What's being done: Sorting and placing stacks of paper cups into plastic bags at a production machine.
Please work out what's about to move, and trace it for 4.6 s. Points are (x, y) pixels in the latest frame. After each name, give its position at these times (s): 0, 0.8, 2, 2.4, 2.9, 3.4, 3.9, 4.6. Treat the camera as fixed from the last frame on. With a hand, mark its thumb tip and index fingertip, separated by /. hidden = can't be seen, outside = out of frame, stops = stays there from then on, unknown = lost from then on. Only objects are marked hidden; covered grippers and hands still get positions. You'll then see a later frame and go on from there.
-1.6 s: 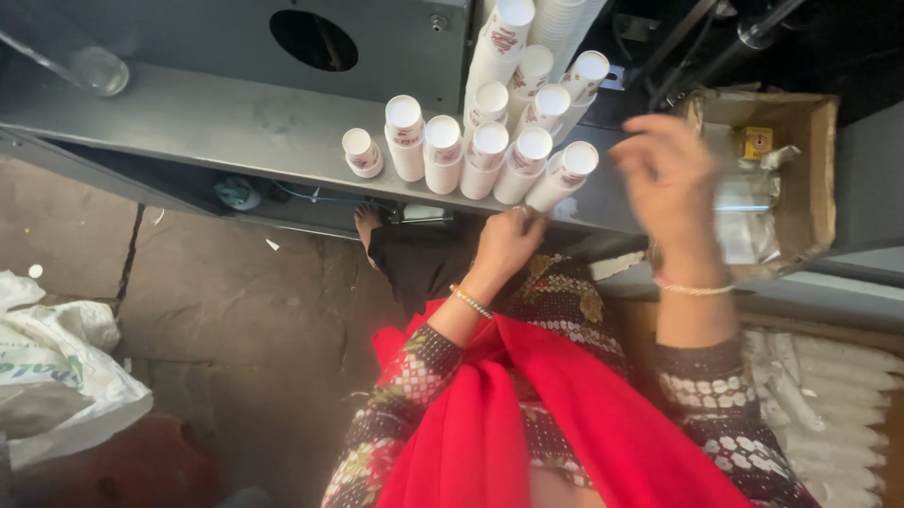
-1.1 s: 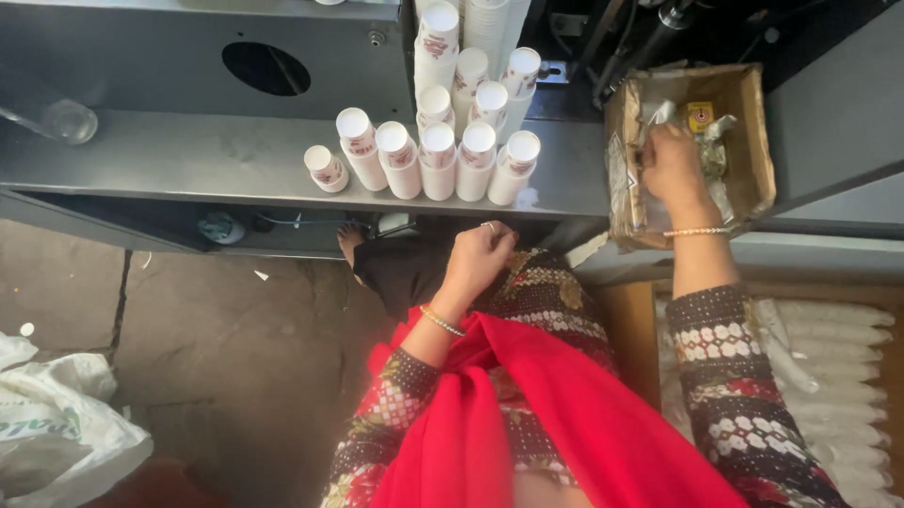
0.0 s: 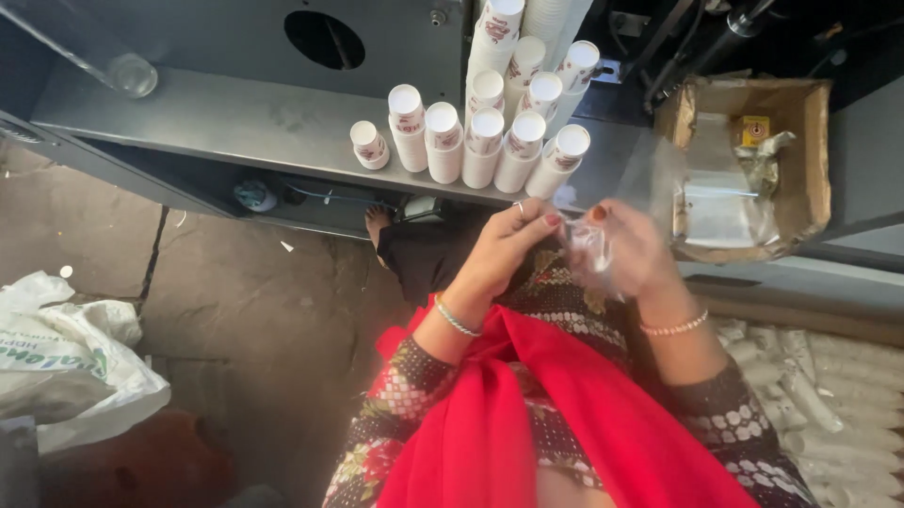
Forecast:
stack of paper cups: (559, 161) (559, 161) (617, 297) hidden hidden hidden hidden hidden
stack of paper cups: (575, 79) (575, 79) (575, 79) (575, 79) (575, 79) (575, 79) (580, 104) (562, 164)
clear plastic bag: (600, 247) (629, 177) (616, 287) hidden hidden hidden hidden hidden
clear plastic bag: hidden hidden hidden (721, 144) (723, 141) (572, 243) (551, 304) (569, 286)
left hand: (551, 224)/(557, 223) (535, 164)/(537, 159) (603, 267)/(600, 256) (587, 234)/(581, 239) (575, 214)/(576, 220) (557, 206)/(558, 208) (561, 258)/(544, 257) (557, 240)/(570, 221)
right hand: (606, 219)/(589, 224) (602, 123)/(607, 114) (628, 300)/(645, 284) (729, 142)/(725, 142) (730, 146)/(729, 144) (601, 241)/(598, 236) (576, 103)/(596, 78) (563, 265)/(560, 246)

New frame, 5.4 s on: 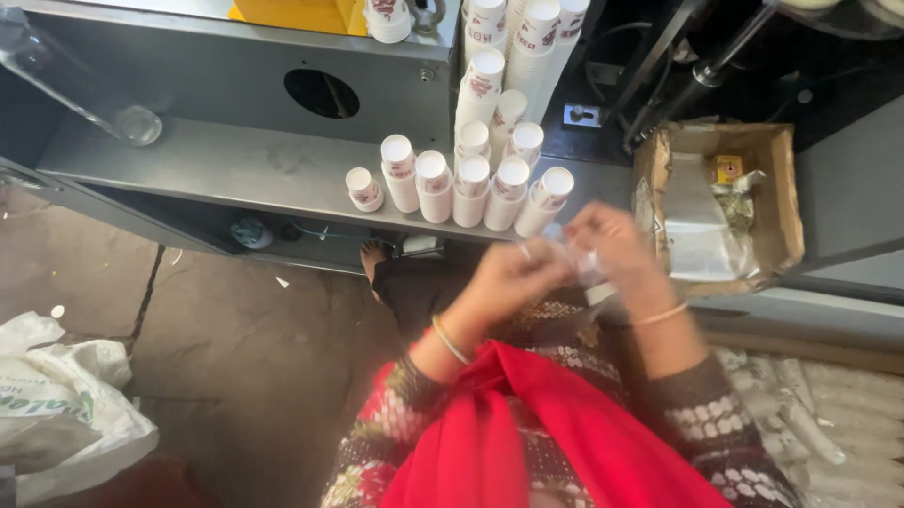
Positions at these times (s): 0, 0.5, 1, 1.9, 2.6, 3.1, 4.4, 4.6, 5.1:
stack of paper cups: (545, 199) (548, 226) (548, 322) hidden hidden hidden hidden hidden hidden
clear plastic bag: (579, 262) (545, 229) (549, 313) hidden hidden hidden hidden hidden hidden
clear plastic bag: hidden hidden hidden (687, 184) (675, 199) (554, 273) (535, 300) (528, 289) (560, 247)
left hand: (562, 276)/(568, 272) (512, 239)/(515, 239) (546, 260)/(555, 257) (563, 267)/(562, 271) (569, 240)/(570, 241) (542, 223)/(541, 231) (519, 273)/(526, 257) (521, 274)/(527, 288) (538, 252)/(542, 251)
right hand: (572, 233)/(574, 231) (552, 220)/(548, 205) (557, 264)/(558, 257) (689, 183)/(691, 187) (694, 199)/(689, 197) (587, 269)/(582, 272) (557, 281)/(554, 282) (558, 271)/(552, 276) (564, 225)/(567, 223)

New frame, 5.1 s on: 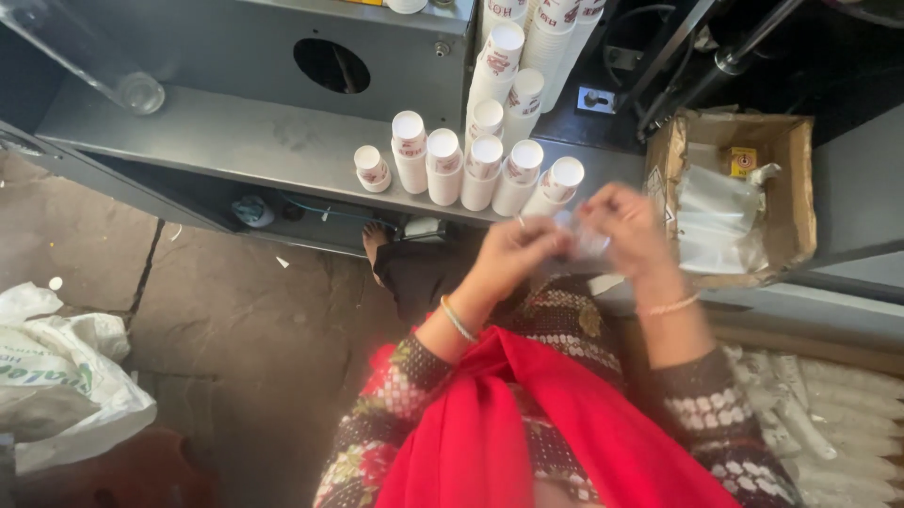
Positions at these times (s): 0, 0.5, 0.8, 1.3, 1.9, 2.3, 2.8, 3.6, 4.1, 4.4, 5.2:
stack of paper cups: (554, 189) (566, 207) (560, 267) (578, 318) hidden hidden hidden hidden hidden hidden hidden
clear plastic bag: (582, 237) (572, 220) (557, 278) (582, 308) hidden hidden hidden hidden hidden hidden hidden
clear plastic bag: hidden hidden hidden hidden hidden (709, 178) (696, 222) (661, 300) (611, 257) (663, 258) (670, 302)
left hand: (560, 242)/(563, 241) (531, 215)/(534, 216) (534, 223)/(535, 219) (593, 292)/(591, 270) (575, 245)/(576, 250) (550, 243)/(551, 247) (583, 228)/(578, 219) (537, 236)/(529, 243) (564, 240)/(561, 250) (606, 250)/(628, 229) (642, 262)/(629, 279)
right hand: (587, 215)/(590, 213) (569, 201)/(567, 190) (566, 204)/(566, 202) (631, 239)/(635, 232) (746, 177)/(742, 191) (701, 198)/(698, 190) (719, 200)/(705, 197) (617, 282)/(606, 286) (601, 268)/(591, 248) (640, 246)/(625, 232) (662, 266)/(666, 268)

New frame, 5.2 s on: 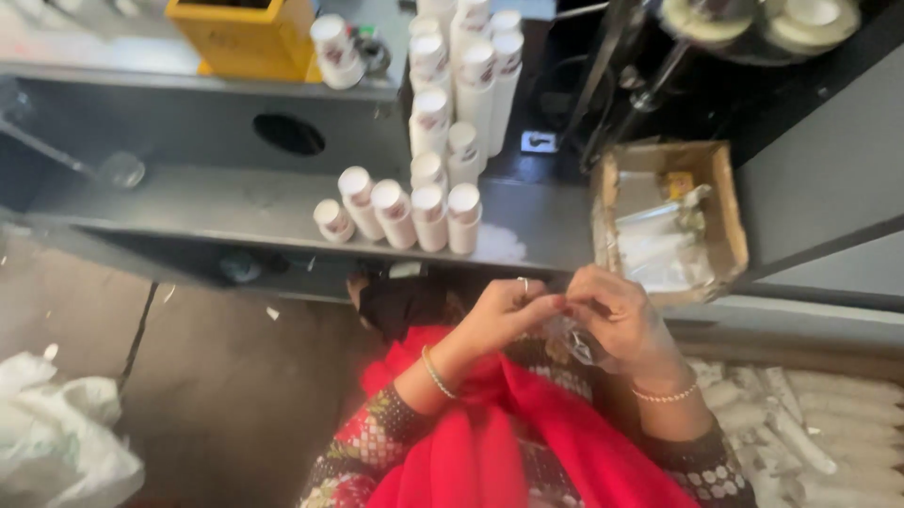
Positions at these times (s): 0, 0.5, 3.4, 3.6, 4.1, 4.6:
stack of paper cups: hidden hidden hidden (650, 32) (489, 195) (470, 227)
clear plastic bag: (579, 339) (493, 291) hidden hidden hidden hidden
left hand: (555, 302)/(548, 319) (457, 288)/(462, 284) (517, 219)/(514, 220) (450, 192)/(471, 191) (436, 266)/(417, 242) (469, 252)/(447, 231)
right hand: (560, 306)/(567, 307) (488, 251)/(487, 253) (740, 63)/outside (598, 158)/(620, 98) (527, 164)/(533, 153) (443, 257)/(434, 210)

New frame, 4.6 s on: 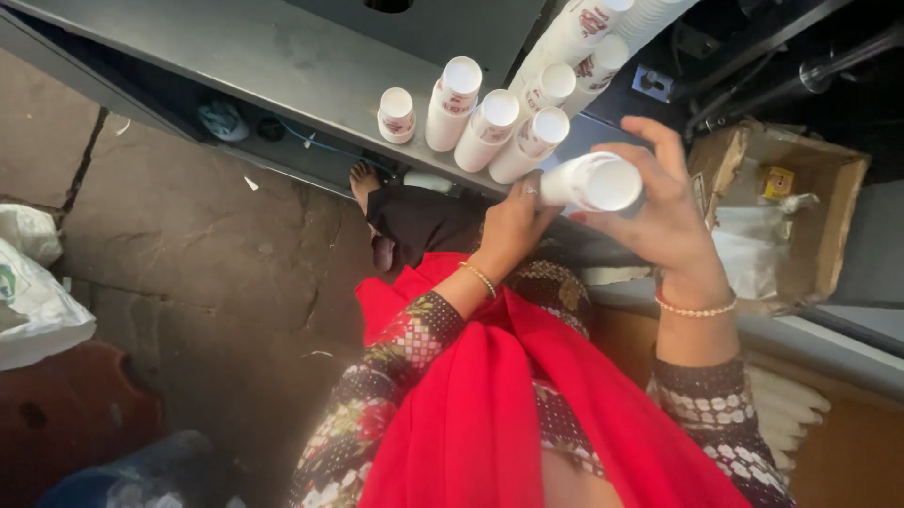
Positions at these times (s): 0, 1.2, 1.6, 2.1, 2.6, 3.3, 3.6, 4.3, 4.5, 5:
short stack of paper cups: (397, 114) (397, 114) (397, 114) (400, 120) (556, 230) hidden hidden (620, 154) (626, 144) (626, 144)
stack of paper cups: (590, 183) (661, 116) (592, 189) (561, 168) (564, 170) (583, 157) (587, 157) (573, 159) stops
left hand: (558, 204)/(538, 172) (573, 159)/(570, 199) (487, 187)/(473, 188) (414, 139)/(387, 110) (547, 251)/(544, 202) (556, 182)/(544, 194) (562, 183)/(552, 201) (541, 228)/(514, 241) (537, 224)/(516, 240) (569, 227)/(551, 236)
right hand: (571, 220)/(591, 163) (612, 145)/(647, 118) (560, 209)/(588, 177) (547, 206)/(573, 183) (543, 249)/(551, 206) (573, 173)/(600, 135) (577, 172)/(604, 132) (635, 170)/(654, 164) (757, 153)/(753, 146) (783, 175)/(780, 172)

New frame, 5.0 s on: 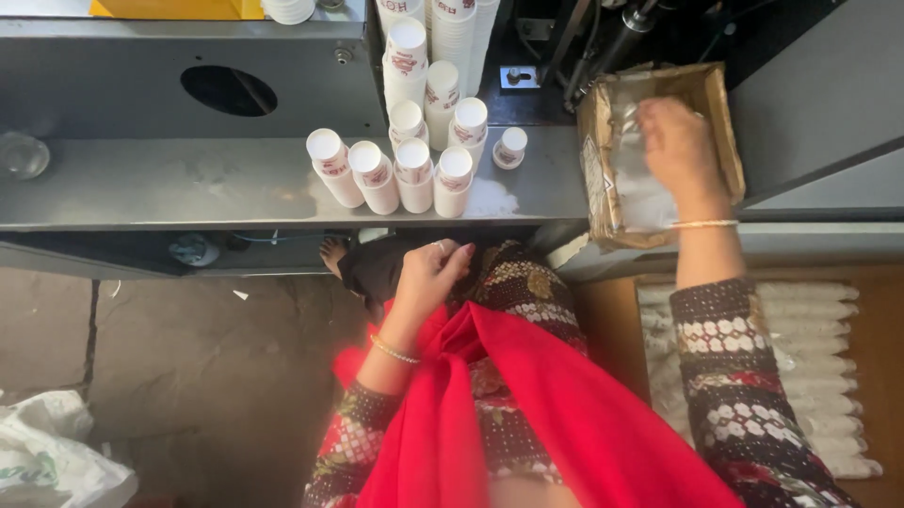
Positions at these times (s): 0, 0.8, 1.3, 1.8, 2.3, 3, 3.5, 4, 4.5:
stack of paper cups: (453, 181) (453, 181) (453, 181) (453, 181) (471, 264) (510, 311) hidden hidden hidden
clear plastic bag: (638, 148) (528, 280) (495, 291) (475, 198) (472, 274) (510, 309) hidden hidden hidden
clear plastic bag: hidden hidden hidden hidden hidden hidden hidden (633, 137) (524, 259)
left hand: (468, 249)/(460, 261) (501, 241)/(502, 227) (486, 266)/(477, 279) (420, 197)/(427, 193) (442, 226)/(441, 218) (536, 277)/(524, 258) (500, 237)/(501, 239) (485, 233)/(489, 235) (497, 235)/(503, 222)
right hand: (647, 127)/(643, 126) (534, 232)/(520, 230) (479, 252)/(484, 254) (451, 154)/(453, 152) (460, 206)/(458, 200) (533, 304)/(541, 281) (639, 102)/(638, 103) (643, 118)/(637, 115) (534, 239)/(525, 235)

